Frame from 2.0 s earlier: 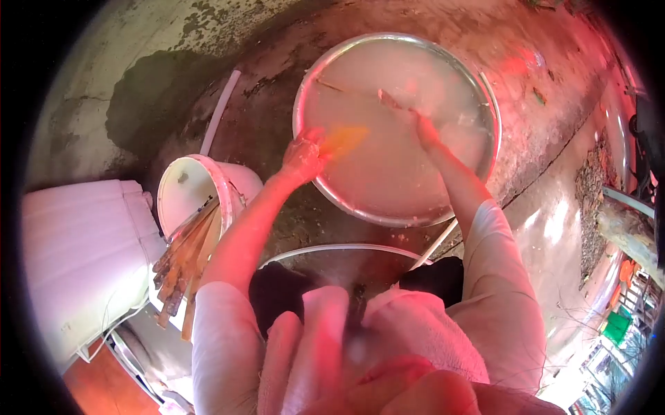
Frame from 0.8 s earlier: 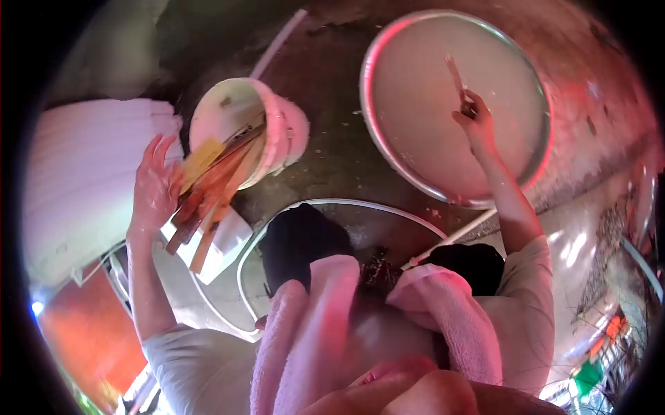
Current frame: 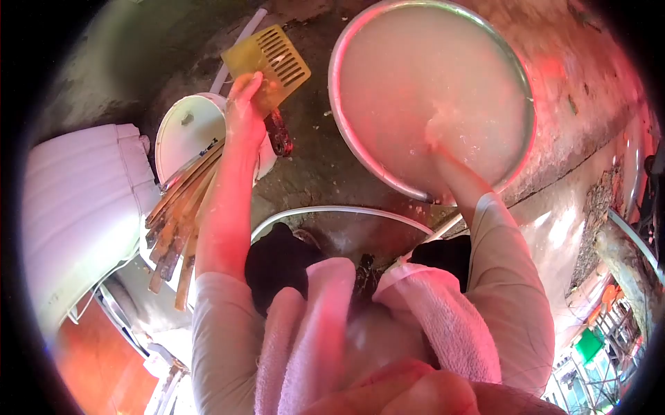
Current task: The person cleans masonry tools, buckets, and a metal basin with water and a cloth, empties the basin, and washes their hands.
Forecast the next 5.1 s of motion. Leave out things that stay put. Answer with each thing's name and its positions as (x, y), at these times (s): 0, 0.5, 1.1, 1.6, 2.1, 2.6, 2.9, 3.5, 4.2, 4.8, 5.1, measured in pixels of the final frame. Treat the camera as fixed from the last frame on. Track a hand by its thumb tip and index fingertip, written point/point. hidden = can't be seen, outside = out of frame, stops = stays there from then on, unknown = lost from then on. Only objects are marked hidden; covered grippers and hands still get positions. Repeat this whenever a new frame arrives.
large round metal basin: (432, 101) (432, 101) (432, 101) (432, 101) (432, 101) (432, 101) (432, 101) (432, 101) (432, 101) (450, 102) (482, 98)
yellow slotted plastic scraper: (267, 68) (247, 62) (350, 43) (349, 46) (352, 43) (347, 46) (339, 51) (330, 46) (328, 93) (385, 140) (440, 94)
dark-handled putty knife: (275, 127) (260, 115) (345, 98) (348, 101) (349, 100) (343, 101) (337, 105) (333, 95) (328, 144) (355, 189) (383, 155)
dirty mottled cloth: hidden (352, 129) (461, 14) (519, 129) (496, 41) (491, 176) (502, 165) (504, 157) (507, 149) (480, 193) (541, 178)
left hand: (259, 75)/(259, 75) (237, 73)/(248, 70) (347, 53)/(343, 57) (351, 58)/(345, 62) (354, 55)/(346, 57) (350, 53)/(341, 56) (343, 58)/(336, 61) (326, 47)/(324, 49) (323, 94)/(322, 98) (373, 143)/(368, 151) (428, 91)/(425, 97)
right hand: (414, 132)/(417, 116) (355, 138)/(344, 119) (467, 6)/(472, 4) (530, 105)/(533, 110) (495, 42)/(505, 37) (499, 173)/(509, 183) (498, 179)/(507, 170) (336, 116)/(341, 110) (509, 145)/(513, 139) (443, 204)/(443, 196) (501, 187)/(499, 176)

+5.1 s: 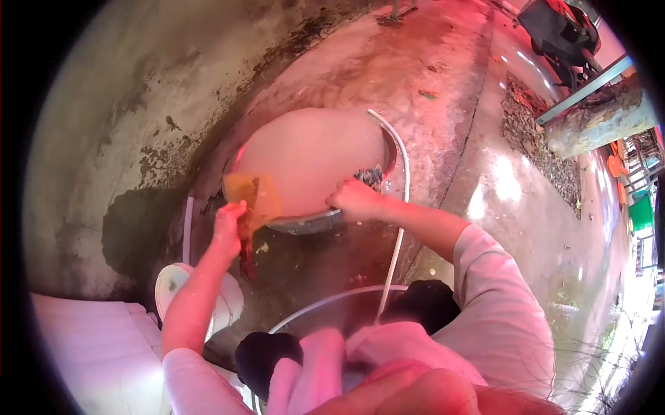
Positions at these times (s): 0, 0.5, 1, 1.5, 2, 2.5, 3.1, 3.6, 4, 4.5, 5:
large round metal basin: (314, 171) (311, 148) (304, 191) (306, 197) (307, 199) (304, 200) (313, 213) (313, 210) (310, 207) (308, 205) (303, 203)
yellow slotted plastic scraper: (253, 198) (243, 116) (252, 243) (230, 225) (231, 208) (229, 207) (237, 198) (237, 195) (236, 200) (234, 199) (228, 204)
dark-handled putty knife: (247, 247) (244, 170) (253, 279) (244, 258) (250, 241) (249, 240) (249, 236) stops
dirty mottled cloth: (368, 177) (373, 129) (350, 229) (361, 192) (279, 245) (354, 190) (355, 245) (361, 180) (315, 147) (323, 143) (287, 254)
left hand: (245, 202)/(247, 206) (235, 122)/(237, 126) (248, 245)/(248, 253) (230, 229)/(231, 235) (234, 212)/(233, 219) (234, 213)/(233, 219) (239, 202)/(236, 208) (241, 204)/(237, 208) (240, 208)/(236, 213) (240, 209)/(236, 213) (232, 210)/(231, 216)
right hand: (344, 211)/(337, 207) (340, 154)/(327, 151) (327, 251)/(322, 247) (364, 189)/(364, 186) (276, 244)/(276, 244) (362, 199)/(363, 197) (359, 234)/(357, 234) (363, 179)/(362, 175) (322, 151)/(317, 148) (331, 149)/(326, 144) (289, 247)/(288, 245)

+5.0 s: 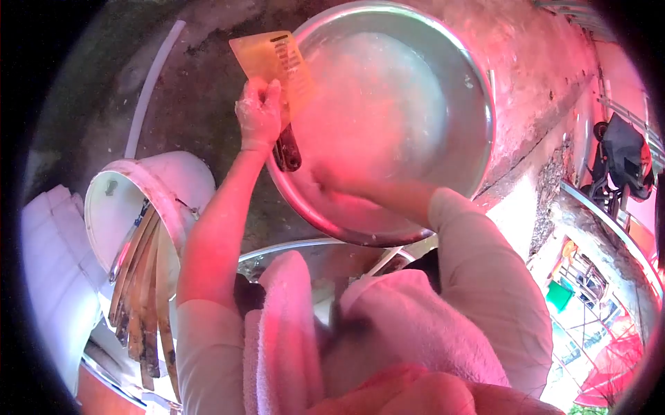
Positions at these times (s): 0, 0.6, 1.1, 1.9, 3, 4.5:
large round metal basin: (378, 122) (380, 112) (380, 112) (381, 112) (401, 124) (444, 113)
yellow slotted plastic scraper: (274, 68) (281, 75) (282, 74) (280, 73) (305, 179) (515, 124)
dark-handled putty knife: (286, 143) (285, 150) (286, 150) (286, 149) (292, 235) (433, 234)
dirty mottled cloth: (320, 178) (307, 123) (432, 79) (388, 131) (369, 181) (370, 155)
left hand: (278, 84)/(269, 92) (284, 85)/(274, 91) (284, 88)/(275, 95) (284, 86)/(274, 95) (299, 182)/(293, 193) (522, 125)/(509, 123)
right hand: (327, 171)/(325, 165) (292, 108)/(286, 98) (427, 86)/(428, 80) (393, 133)/(390, 130) (407, 244)/(410, 223) (468, 248)/(478, 229)

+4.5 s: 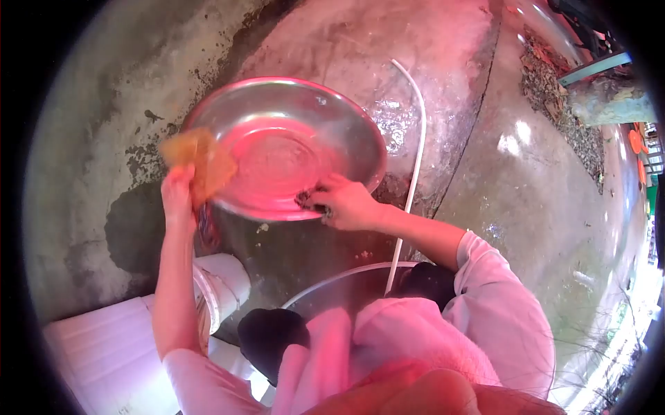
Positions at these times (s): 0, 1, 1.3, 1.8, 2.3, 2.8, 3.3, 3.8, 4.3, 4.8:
large round metal basin: (283, 149) (293, 189) stops
yellow slotted plastic scraper: (199, 163) (251, 213) (265, 191) (261, 194) (262, 193) (241, 185) (219, 224) (221, 221) stops
dark-handled putty knife: (205, 220) (262, 252) (280, 214) (280, 209) (261, 221) (250, 223) (221, 260) (220, 260) (225, 260) (227, 261)
dirty mottled cloth: (312, 201) (326, 201) (326, 201) (326, 201) (326, 201) (326, 201) (318, 206) (274, 218) (290, 257) (300, 229)
white water hose: (416, 176) (410, 159) (413, 167) (390, 195) (370, 195) (312, 225) (244, 281) (239, 281) (241, 283) (246, 285)
left hand: (194, 164)/(197, 166) (244, 221)/(245, 221) (260, 193)/(261, 191) (264, 200)/(264, 197) (257, 200)/(255, 198) (234, 195)/(238, 190) (217, 231)/(216, 232) (220, 228)/(216, 229) stops
right hand: (329, 218)/(313, 199) (404, 159)/(406, 149) (402, 169)/(401, 160) (399, 210)/(390, 199) (382, 207)/(371, 190) (284, 212)/(278, 200) (301, 220)/(290, 214) (261, 219)/(250, 214) (258, 247)/(251, 245) (247, 231)/(248, 232)

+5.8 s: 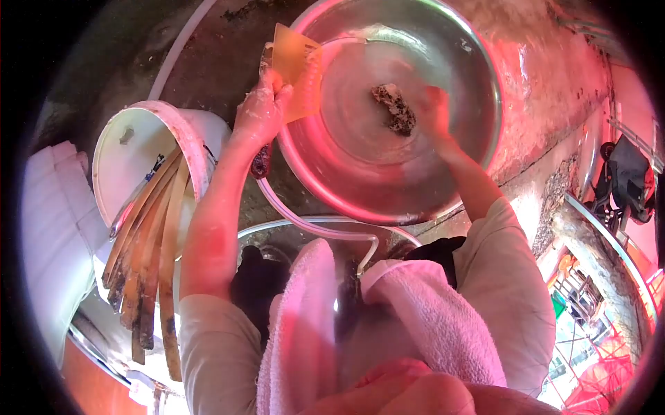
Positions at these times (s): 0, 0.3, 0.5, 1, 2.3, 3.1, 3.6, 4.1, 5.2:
dirty mottled cloth: (394, 108) (365, 157) (335, 92) (360, 91) (371, 81) (392, 103) (407, 120) (424, 124) (464, 112)
right hand: (416, 103)/(417, 90) (367, 162)/(360, 152) (348, 95)/(343, 93) (365, 100)/(367, 91) (379, 95)/(373, 82) (388, 99)/(388, 88) (400, 120)/(403, 112) (429, 136)/(430, 126) (463, 121)/(462, 113)

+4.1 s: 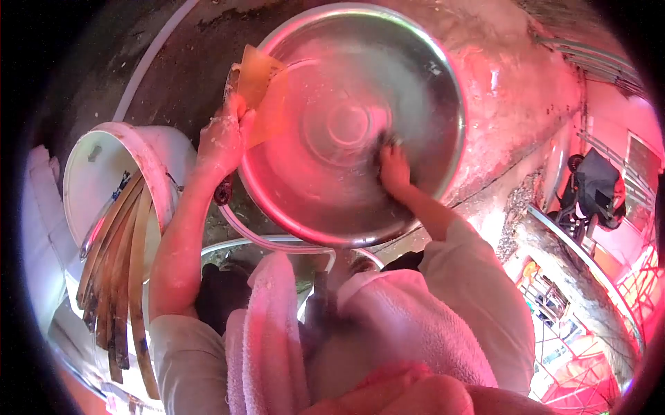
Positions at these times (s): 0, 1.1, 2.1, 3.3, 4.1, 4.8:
yellow slotted plastic scraper: (262, 93) (265, 100) (268, 93) (269, 91) (234, 100) (174, 105)
dark-handled putty knife: (223, 183) (230, 182) (233, 170) (231, 177) (231, 194) (210, 201)
dirty mottled cloth: (386, 145) (427, 134) (402, 211) (481, 98) (371, 110) (354, 30)
white water hose: (238, 225) (240, 224) (242, 221) (243, 222) (249, 235) (247, 246)
left hand: (250, 113)/(239, 105) (257, 113)/(247, 106) (260, 109)/(247, 102) (261, 112)/(248, 103) (234, 124)/(222, 120) (181, 131)/(182, 138)
right hand: (390, 157)/(391, 148) (425, 144)/(424, 136) (404, 220)/(399, 208) (465, 101)/(473, 95) (358, 106)/(363, 92) (347, 46)/(360, 27)

